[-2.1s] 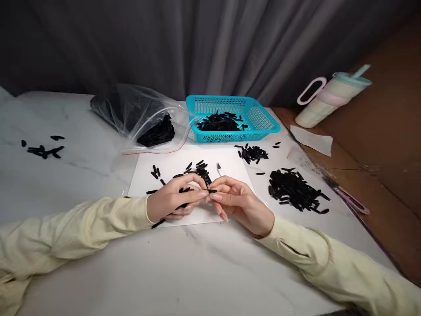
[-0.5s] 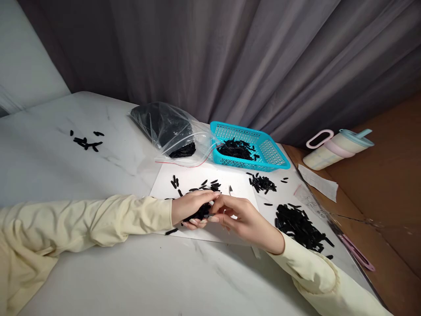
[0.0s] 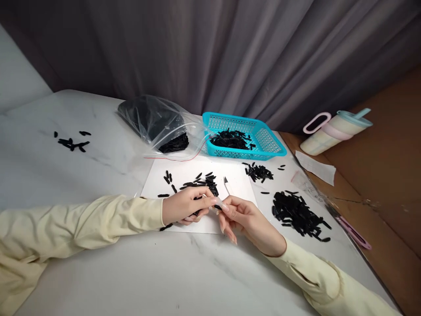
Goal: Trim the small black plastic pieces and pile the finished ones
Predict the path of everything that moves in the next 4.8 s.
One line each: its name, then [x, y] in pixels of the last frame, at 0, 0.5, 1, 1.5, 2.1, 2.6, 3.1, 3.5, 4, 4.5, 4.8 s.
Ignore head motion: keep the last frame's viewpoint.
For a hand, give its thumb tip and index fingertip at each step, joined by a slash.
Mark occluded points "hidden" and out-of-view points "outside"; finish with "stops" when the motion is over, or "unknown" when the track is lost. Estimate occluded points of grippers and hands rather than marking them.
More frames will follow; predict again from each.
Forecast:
handful of black plastic pieces: [197, 207] [196, 209] [196, 208] [198, 217] [198, 218] [197, 218] [197, 217] stops
left hand: [222, 198]/[212, 207] [218, 201]/[210, 212] [222, 202]/[212, 208] [223, 202]/[208, 218] [222, 199]/[209, 224] [219, 203]/[205, 220] [219, 200]/[206, 221] [222, 198]/[205, 220] stops
right hand: [222, 204]/[227, 217] [218, 211]/[221, 216] [222, 208]/[217, 199] [223, 208]/[228, 209] [224, 205]/[229, 211] [222, 209]/[223, 210] [223, 208]/[221, 206] [223, 207]/[222, 213] stops

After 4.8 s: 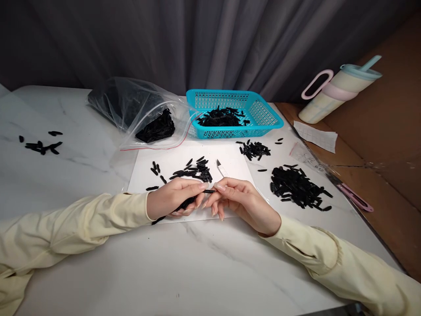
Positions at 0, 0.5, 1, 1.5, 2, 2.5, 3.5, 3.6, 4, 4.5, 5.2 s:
small black plastic piece: [209, 191] [208, 192] [208, 192] [209, 190] [211, 189] [211, 189] [212, 190] [211, 188] [238, 109] hidden hidden
small black plastic piece: [158, 220] [158, 220] [158, 220] [158, 220] [158, 220] [158, 220] [158, 220] [158, 220] [158, 220] [152, 225] [194, 218]
handful of black plastic pieces: [186, 204] [186, 204] [185, 204] [185, 204] [185, 205] [186, 204] [185, 204] [185, 203] [182, 192] [178, 185] [175, 196]
left hand: [210, 184]/[196, 205] [208, 185]/[196, 206] [210, 183]/[198, 205] [207, 183]/[199, 205] [206, 185]/[203, 199] [206, 185]/[203, 197] [210, 189]/[205, 194] [210, 188]/[205, 193] [204, 171]/[203, 186] [201, 169]/[193, 180] [207, 175]/[189, 190]
right hand: [216, 185]/[217, 196] [213, 190]/[210, 203] [214, 193]/[213, 201] [214, 193]/[216, 198] [215, 193]/[213, 190] [216, 194]/[216, 192] [216, 192]/[214, 189] [216, 190]/[215, 190] [244, 112]/[244, 114] [162, 237]/[165, 232] [193, 208]/[192, 216]

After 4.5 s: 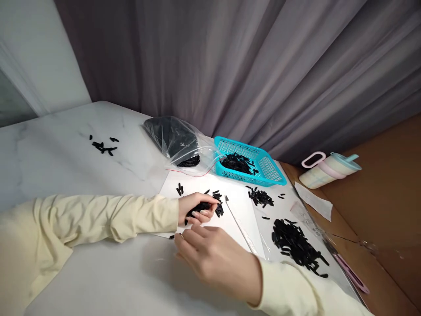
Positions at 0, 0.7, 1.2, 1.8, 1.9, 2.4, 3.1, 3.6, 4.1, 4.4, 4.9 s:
small black plastic piece: [173, 237] [209, 242] [222, 227] [222, 222] [222, 223] [222, 223] [222, 224] [223, 223] hidden hidden hidden
handful of black plastic pieces: [199, 209] [197, 218] [207, 232] [204, 225] [204, 226] [204, 225] [205, 226] [205, 226] [201, 219] stops
left hand: [221, 201]/[212, 208] [229, 208]/[208, 216] [231, 220]/[210, 236] [228, 216]/[210, 228] [229, 215]/[209, 228] [227, 213]/[210, 229] [229, 215]/[210, 231] [229, 214]/[210, 231] [223, 204]/[215, 223] [222, 202]/[220, 219] [220, 201]/[222, 218]
right hand: [182, 250]/[182, 247] [211, 232]/[207, 240] [228, 224]/[228, 231] [228, 219]/[224, 231] [228, 219]/[224, 233] [228, 221]/[225, 235] [229, 221]/[226, 236] [228, 220]/[225, 235] [315, 243]/[324, 260] [288, 229]/[283, 234] [279, 222]/[267, 225]

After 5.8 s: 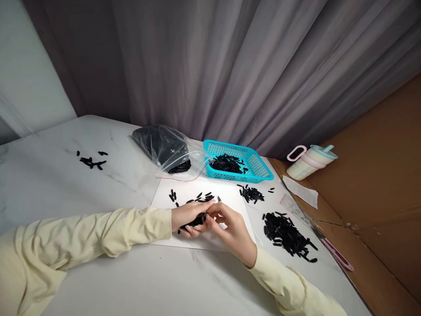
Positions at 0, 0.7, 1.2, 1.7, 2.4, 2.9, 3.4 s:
handful of black plastic pieces: [195, 220] [200, 223] [199, 218] [197, 213] hidden hidden [204, 204]
left hand: [217, 195]/[208, 223] [221, 209]/[212, 218] [217, 208]/[203, 218] [219, 210]/[201, 221] [224, 195]/[210, 208] [219, 193]/[207, 207] [218, 191]/[204, 208]
right hand: [207, 218]/[207, 218] [222, 202]/[219, 205] unknown

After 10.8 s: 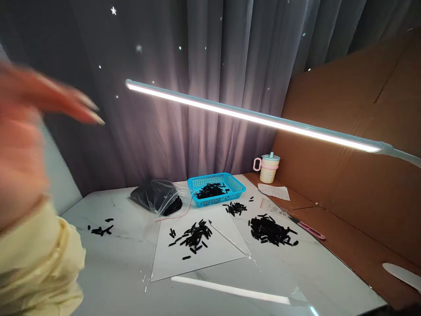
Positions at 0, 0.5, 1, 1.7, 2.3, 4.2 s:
pile of black plastic pieces: [195, 235] [195, 235] [198, 236] [205, 229] [204, 229] [208, 224]
white craft knife: [228, 239] [221, 236] [228, 229] [226, 232] [227, 233] [242, 232]

